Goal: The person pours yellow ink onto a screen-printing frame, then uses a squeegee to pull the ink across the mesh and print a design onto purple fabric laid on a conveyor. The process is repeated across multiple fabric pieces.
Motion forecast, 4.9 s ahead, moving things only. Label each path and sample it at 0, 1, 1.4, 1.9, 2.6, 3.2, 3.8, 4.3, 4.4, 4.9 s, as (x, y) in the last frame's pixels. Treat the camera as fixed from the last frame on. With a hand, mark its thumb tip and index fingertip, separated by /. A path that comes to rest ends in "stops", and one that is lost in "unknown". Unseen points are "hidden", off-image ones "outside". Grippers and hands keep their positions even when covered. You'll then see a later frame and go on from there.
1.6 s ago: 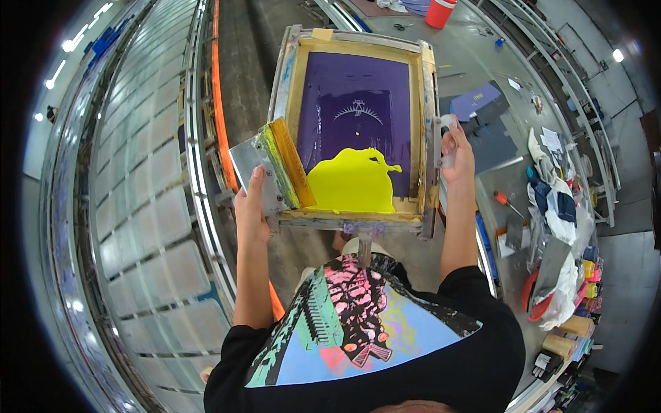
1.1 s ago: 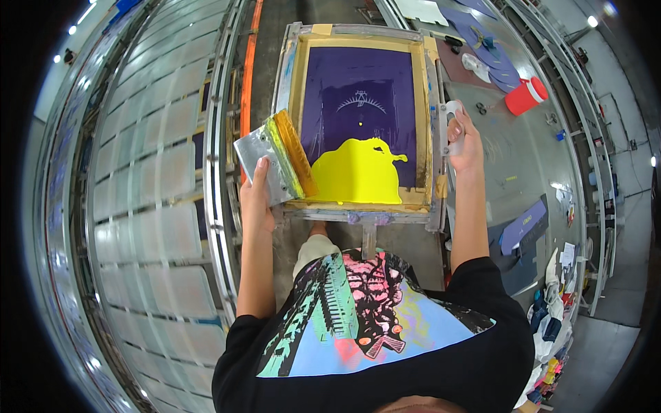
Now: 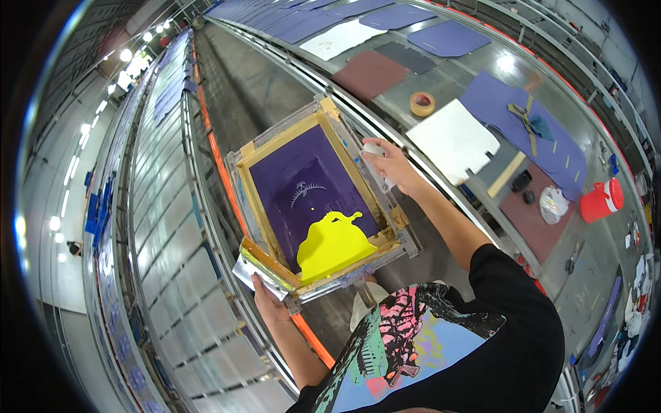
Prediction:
screen-printing frame with purple mesh: (315, 201) (377, 60) (381, 69) (378, 81) (385, 92) (389, 103) stops
metal-handled squeegee: (264, 272) (336, 56) (346, 65) (353, 63) (373, 94) (383, 105) (372, 118) (402, 91) (402, 88) (363, 121)
left hand: (252, 275)/(259, 265) (326, 53)/(330, 59) (346, 60)/(349, 69) (350, 61)/(350, 65) (367, 93)/(377, 90) (374, 102)/(383, 102) (364, 115)/(369, 115) (392, 88)/(397, 86) (392, 88)/(400, 86) (352, 124)/(365, 118)
right hand: (364, 155)/(364, 144) (427, 76)/(430, 75) (426, 82)/(428, 83) (416, 92)/(417, 93) (422, 106)/(423, 106) (428, 116)/(429, 117) (429, 117)/(431, 116) (429, 120)/(430, 119) (428, 119)/(430, 118) (432, 115)/(432, 114)

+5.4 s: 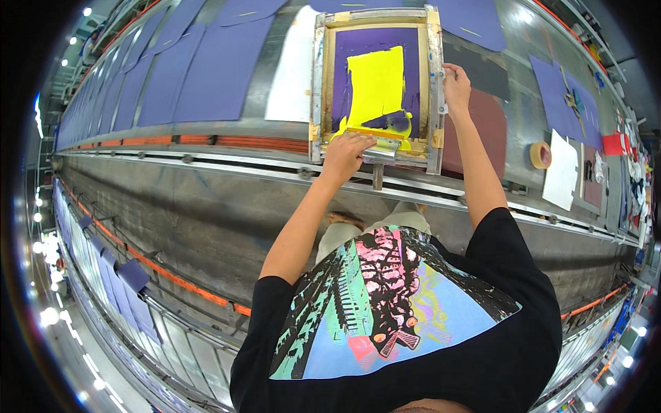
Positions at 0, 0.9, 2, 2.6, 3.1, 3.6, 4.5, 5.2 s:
screen-printing frame with purple mesh: (376, 85) (211, 95) (219, 101) (220, 97) (221, 97) (223, 100) (167, 100) (174, 102)
metal-handled squeegee: (373, 146) (195, 119) (227, 68) (220, 82) (215, 105) (209, 123) (162, 127) (167, 114)
left hand: (360, 155)/(374, 140) (185, 131)/(186, 120) (214, 75)/(221, 68) (210, 88)/(217, 82) (207, 108)/(215, 103) (203, 134)/(210, 122) (153, 140)/(159, 128) (162, 122)/(165, 113)
right hand: (448, 68)/(444, 66) (254, 79)/(255, 77) (261, 85)/(263, 84) (262, 85)/(264, 84) (263, 85)/(265, 84) (267, 82)/(268, 82) (193, 91)/(194, 91) (199, 92)/(200, 92)

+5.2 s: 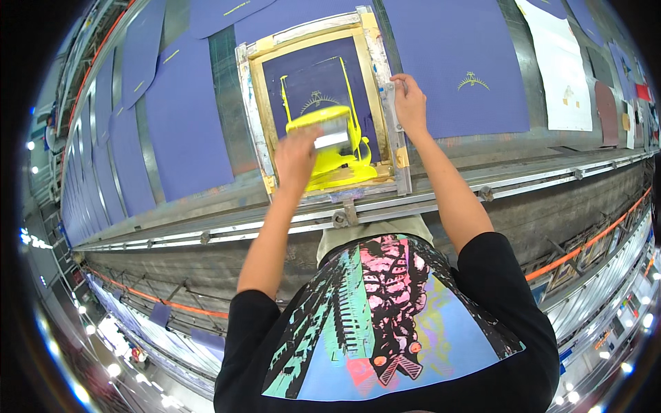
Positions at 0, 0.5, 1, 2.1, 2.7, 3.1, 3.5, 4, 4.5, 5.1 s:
screen-printing frame with purple mesh: (322, 106) (321, 106) (320, 109) (190, 153) (205, 152) stops
metal-handled squeegee: (320, 131) (320, 125) (311, 62) (202, 187) (210, 200) (209, 174) (213, 201) (207, 169) (206, 169) (205, 144)
left hand: (309, 148)/(318, 130) (308, 134)/(322, 120) (292, 74)/(299, 62) (201, 205)/(202, 187) (205, 217)/(206, 202) (203, 189)/(202, 177) (209, 213)/(211, 201) (200, 173)/(205, 162) (201, 174)/(205, 166) (198, 154)/(203, 144)
right hand: (398, 82)/(394, 79) (399, 82)/(395, 80) (396, 82)/(393, 80) (235, 125)/(234, 123) (245, 125)/(245, 121) (246, 122)/(248, 120) stops

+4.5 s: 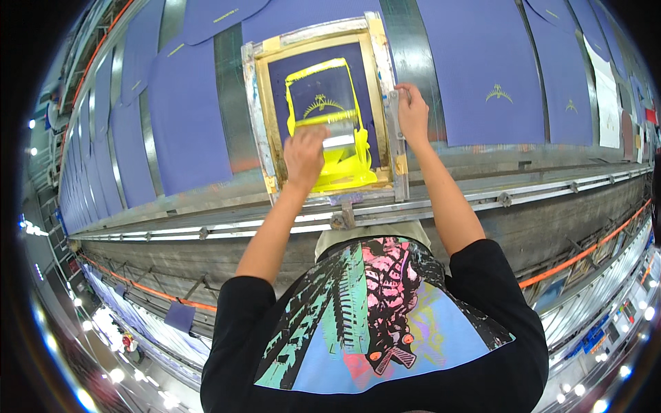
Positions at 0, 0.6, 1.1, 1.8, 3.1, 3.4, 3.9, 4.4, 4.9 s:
screen-printing frame with purple mesh: (323, 112) (324, 114) (295, 117) (237, 138) (234, 140) (235, 141) (228, 141) (166, 169) (170, 169)
metal-handled squeegee: (326, 134) (323, 104) (311, 162) (248, 173) (224, 109) (229, 117) (234, 180) (175, 193) (175, 198)
left hand: (314, 141)/(327, 131) (309, 115)/(319, 104) (296, 175)/(302, 157) (240, 194)/(241, 175) (214, 121)/(217, 108) (219, 128)/(226, 115) (229, 192)/(231, 178) (177, 205)/(173, 193) (175, 204)/(172, 194)
right hand: (402, 90)/(398, 87) (400, 91)/(396, 88) (367, 80)/(365, 78) (284, 118)/(284, 114) (288, 115)/(289, 112) (288, 115)/(289, 112) (271, 108)/(272, 105) (188, 151)/(189, 148) (191, 151)/(192, 148)

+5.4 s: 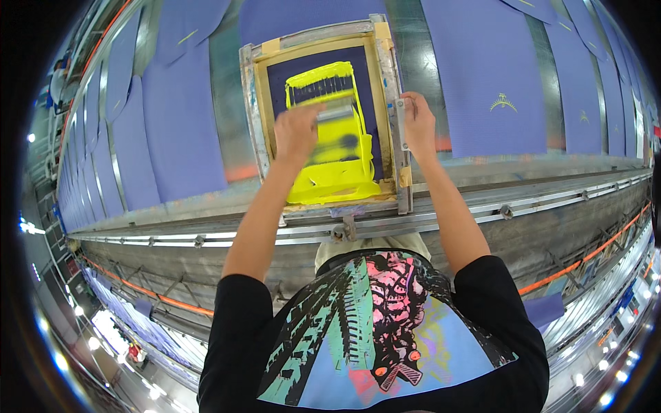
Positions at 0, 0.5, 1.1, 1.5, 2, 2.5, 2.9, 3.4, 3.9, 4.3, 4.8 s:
screen-printing frame with purple mesh: (325, 119) (326, 121) (321, 116) (202, 147) (197, 156) (194, 155) (196, 152) (196, 155) (170, 159) (136, 178) (141, 177)
metal-handled squeegee: (326, 109) (317, 64) (329, 167) (211, 186) (202, 206) (184, 122) (194, 170) (190, 147) (172, 194) (144, 202) (146, 209)
left hand: (309, 122)/(324, 108) (300, 77)/(310, 66) (318, 177)/(326, 163) (211, 198)/(212, 183) (200, 216)/(200, 204) (176, 133)/(181, 122) (184, 173)/(190, 164) (183, 155)/(189, 145) (170, 202)/(168, 191) (143, 213)/(141, 201) (142, 216)/(143, 207)
right hand: (409, 101)/(406, 97) (408, 100)/(405, 96) (407, 85)/(403, 83) (256, 118)/(257, 115) (240, 128)/(241, 125) (237, 131)/(239, 129) (241, 131)/(243, 129) (240, 130)/(242, 127) (194, 133)/(197, 130) (156, 162)/(157, 158) (161, 162)/(162, 159)

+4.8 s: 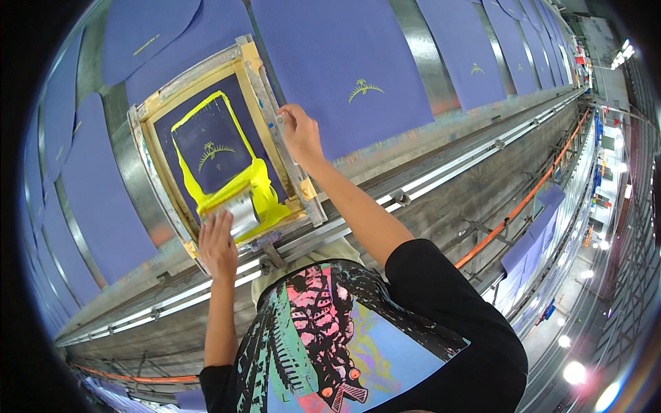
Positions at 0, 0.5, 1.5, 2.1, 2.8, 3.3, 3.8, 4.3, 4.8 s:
screen-printing frame with purple mesh: (222, 155) (220, 159) (220, 158) (129, 219) (124, 225) (125, 225) (124, 229) (122, 224) (84, 267)
metal-handled squeegee: (231, 215) (199, 139) (232, 193) (148, 255) (126, 240) (126, 245) (109, 195) (132, 260) (95, 291)
left hand: (220, 232)/(227, 210) (186, 155)/(195, 136) (223, 199)/(230, 187) (146, 267)/(142, 251) (125, 250)/(124, 237) (124, 251)/(124, 241) (104, 206)/(107, 194) (132, 269)/(127, 258) (99, 299)/(93, 289)
right hand: (286, 114)/(283, 112) (286, 114)/(283, 110) (289, 106)/(287, 105) (162, 177)/(162, 174) (154, 188)/(154, 184) (156, 189)/(156, 186) (154, 190)/(154, 187) (138, 185)/(140, 181) (92, 246)/(93, 242)

